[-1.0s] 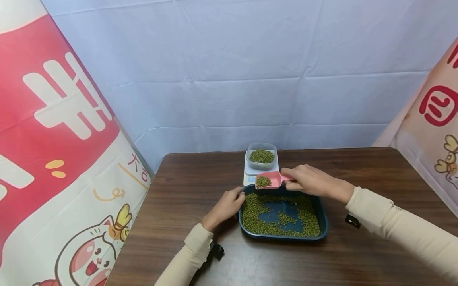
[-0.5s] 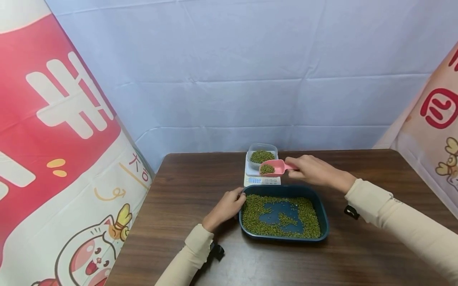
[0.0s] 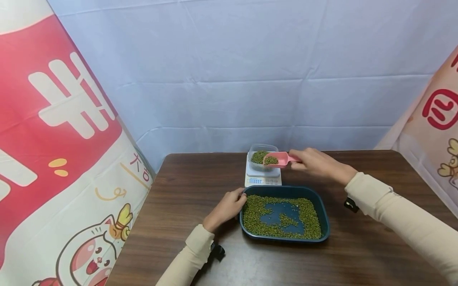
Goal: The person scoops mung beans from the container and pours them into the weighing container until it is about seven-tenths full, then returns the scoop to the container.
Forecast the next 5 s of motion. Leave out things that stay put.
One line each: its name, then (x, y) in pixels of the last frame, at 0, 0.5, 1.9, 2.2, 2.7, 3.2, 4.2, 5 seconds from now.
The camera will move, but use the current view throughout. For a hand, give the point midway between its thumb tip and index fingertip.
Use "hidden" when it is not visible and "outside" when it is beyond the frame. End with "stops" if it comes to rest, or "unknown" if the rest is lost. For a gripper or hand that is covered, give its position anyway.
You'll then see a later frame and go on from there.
pink plastic scoop: (278, 160) (279, 155) (280, 151) (281, 151) (278, 154) (278, 160) (274, 189) (271, 207)
right hand: (297, 165) (297, 160) (294, 155) (295, 155) (294, 157) (296, 164) (294, 191) (290, 209)

